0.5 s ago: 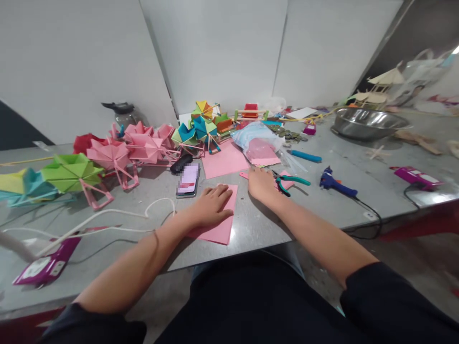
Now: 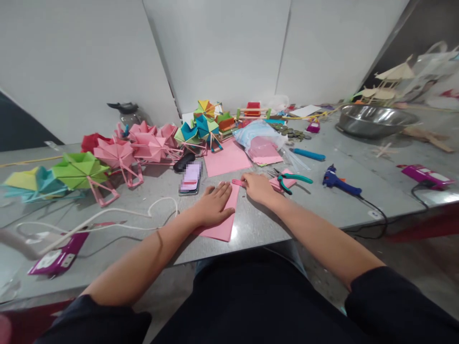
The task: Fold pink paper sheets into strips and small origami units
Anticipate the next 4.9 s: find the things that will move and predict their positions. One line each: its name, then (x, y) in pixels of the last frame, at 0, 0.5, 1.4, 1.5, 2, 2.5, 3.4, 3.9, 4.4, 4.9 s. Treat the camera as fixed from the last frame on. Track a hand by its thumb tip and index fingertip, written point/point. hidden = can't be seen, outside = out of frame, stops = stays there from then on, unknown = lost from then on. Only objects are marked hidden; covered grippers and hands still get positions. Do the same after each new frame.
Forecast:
small pink paper cutter: (240, 183) (242, 183) (239, 193) (237, 197) (235, 199) (235, 207) (229, 234) (228, 239) (239, 183) (238, 191)
left hand: (234, 209)/(233, 187) (233, 209)/(233, 187) (235, 210)/(234, 186) (233, 208)/(235, 186) (226, 211)/(235, 187) (224, 203)/(235, 188) (230, 203)/(234, 187) stops
right hand: (244, 182)/(241, 183) (246, 183)/(243, 184) (245, 190)/(243, 195) (245, 193)/(242, 198) (242, 195)/(240, 199) (242, 202)/(241, 207) (231, 223)/(230, 230) (235, 231)/(233, 240) (245, 186)/(241, 187) (242, 190)/(243, 192)

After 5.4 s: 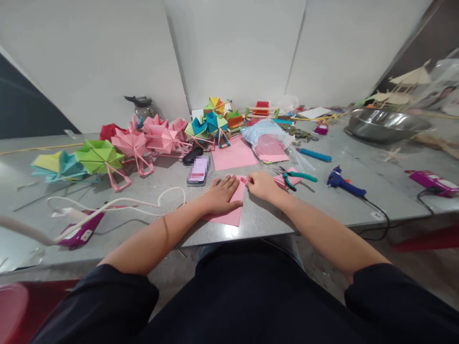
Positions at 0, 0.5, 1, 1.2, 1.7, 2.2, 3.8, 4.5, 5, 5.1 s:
pink paper sheet: (227, 203) (227, 203) (227, 203) (227, 203) (227, 203) (227, 203) (222, 197) (220, 198) (214, 209) (219, 199)
small pink paper cutter: (245, 180) (249, 173) (243, 182) (242, 187) (241, 201) (238, 201) hidden hidden hidden hidden
left hand: (243, 202)/(240, 180) (238, 195)/(240, 180) (233, 189)/(239, 178) (233, 188)/(239, 178) (233, 189)/(239, 178) (238, 192)/(239, 178) (220, 181)/(225, 160) (223, 174)/(231, 174) (224, 177)/(230, 187) (217, 178)/(223, 185)
right hand: (246, 181)/(248, 186) (248, 171)/(250, 175) (246, 182)/(244, 185) (245, 186)/(243, 191) (243, 200)/(244, 206) (240, 200)/(238, 205) (240, 192)/(238, 191) (238, 193)/(236, 188) (242, 192)/(239, 193) (246, 182)/(245, 184)

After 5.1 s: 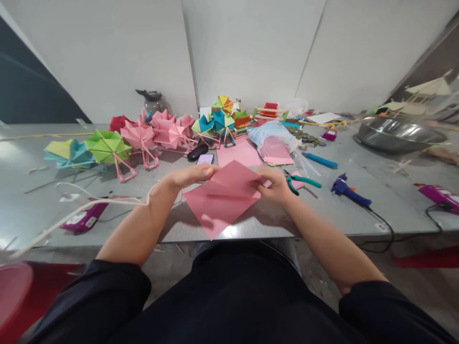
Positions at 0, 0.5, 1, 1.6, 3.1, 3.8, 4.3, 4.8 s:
pink paper sheet: (222, 197) (236, 201) (237, 209) (245, 213) (247, 209) (245, 210) stops
left hand: (221, 176)/(225, 184) (224, 189)/(227, 181) (220, 172)/(226, 175) (234, 213)/(235, 205) (232, 205)/(234, 196) stops
right hand: (248, 183)/(248, 184) (249, 179)/(252, 165) (249, 187)/(245, 185) (247, 187)/(244, 182) (252, 180)/(248, 173) (251, 181)/(249, 174) (253, 182)/(248, 179) (253, 183)/(247, 180)

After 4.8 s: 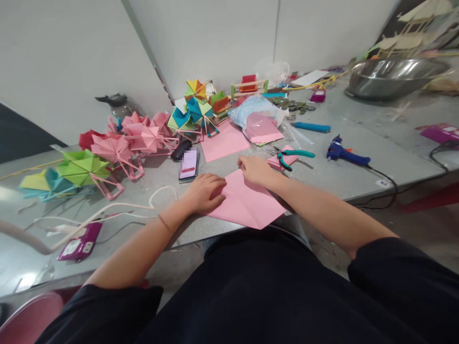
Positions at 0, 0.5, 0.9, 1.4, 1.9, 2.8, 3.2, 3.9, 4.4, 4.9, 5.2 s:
pink paper sheet: (241, 201) (239, 202) (238, 193) (239, 194) (238, 189) (234, 187) (234, 186) (234, 188) (216, 189) stops
left hand: (224, 196)/(227, 186) (224, 196)/(228, 186) (223, 192)/(226, 183) (223, 191)/(227, 184) (225, 195)/(232, 189) (229, 199)/(235, 192) (230, 197)/(238, 193) (238, 204)/(245, 200) (241, 208)/(249, 206) (236, 211)/(252, 211) (245, 222)/(255, 214)
right hand: (245, 168)/(238, 167) (246, 170)/(238, 167) (245, 165)/(241, 162) (244, 169)/(240, 167) (246, 169)/(241, 166) (249, 171)/(244, 168) (251, 172)/(248, 168) (256, 178)/(256, 176) (265, 185)/(261, 186) (267, 188)/(265, 186) (267, 190)/(267, 185)

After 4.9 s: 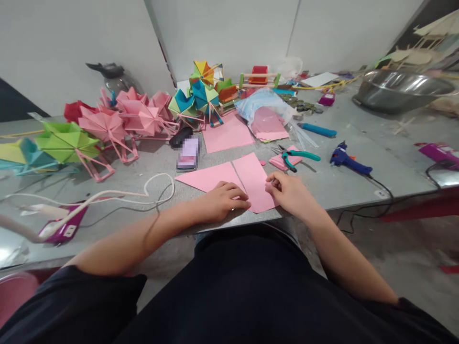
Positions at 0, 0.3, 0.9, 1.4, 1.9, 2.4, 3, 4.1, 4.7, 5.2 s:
pink paper sheet: (217, 182) (216, 183) (215, 184) (214, 183) (214, 183) (214, 183) (223, 188) (224, 186) (229, 158) (225, 162)
pink rectangular paper strip: (257, 183) (253, 182) (256, 178) (294, 152) (289, 135) (277, 126) (267, 128) (272, 123) stops
left hand: (234, 206)/(250, 209) (243, 219)/(253, 212) (244, 227)/(255, 214) (243, 227)/(254, 213) (243, 228)/(253, 213) (244, 229)/(254, 212) (228, 197)/(232, 182) (212, 185)/(217, 161) (197, 153)/(196, 154) (206, 165)/(206, 150)
right hand: (268, 187)/(266, 185) (268, 189)/(268, 184) (275, 191)/(272, 189) (307, 152)/(303, 148) (306, 135)/(305, 132) (289, 130)/(284, 123) (279, 132)/(269, 124) (232, 187)/(221, 160) (241, 156)/(244, 138) (236, 157)/(249, 161)

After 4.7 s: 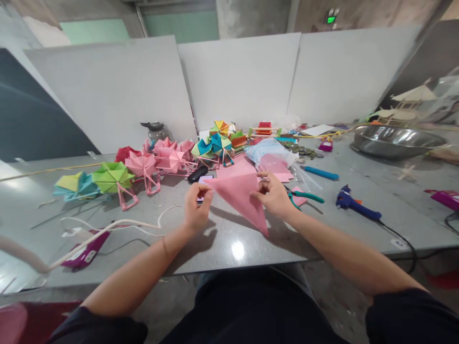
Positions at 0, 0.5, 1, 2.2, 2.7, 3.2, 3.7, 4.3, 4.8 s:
pink paper sheet: (239, 195) (235, 198) (235, 199) (238, 202) (231, 240) (226, 209) (228, 212) (232, 231) (242, 245)
left hand: (212, 190)/(211, 190) (218, 201)/(220, 188) (222, 198)/(219, 196) (204, 196)/(207, 199) (238, 234)/(242, 223) (228, 199)/(226, 198) (222, 195)/(221, 193) (232, 205)/(230, 200) (232, 210)/(233, 198)
right hand: (249, 194)/(252, 179) (245, 195)/(257, 200) (252, 186)/(258, 173) (257, 189)/(258, 187) (246, 203)/(241, 202) unknown

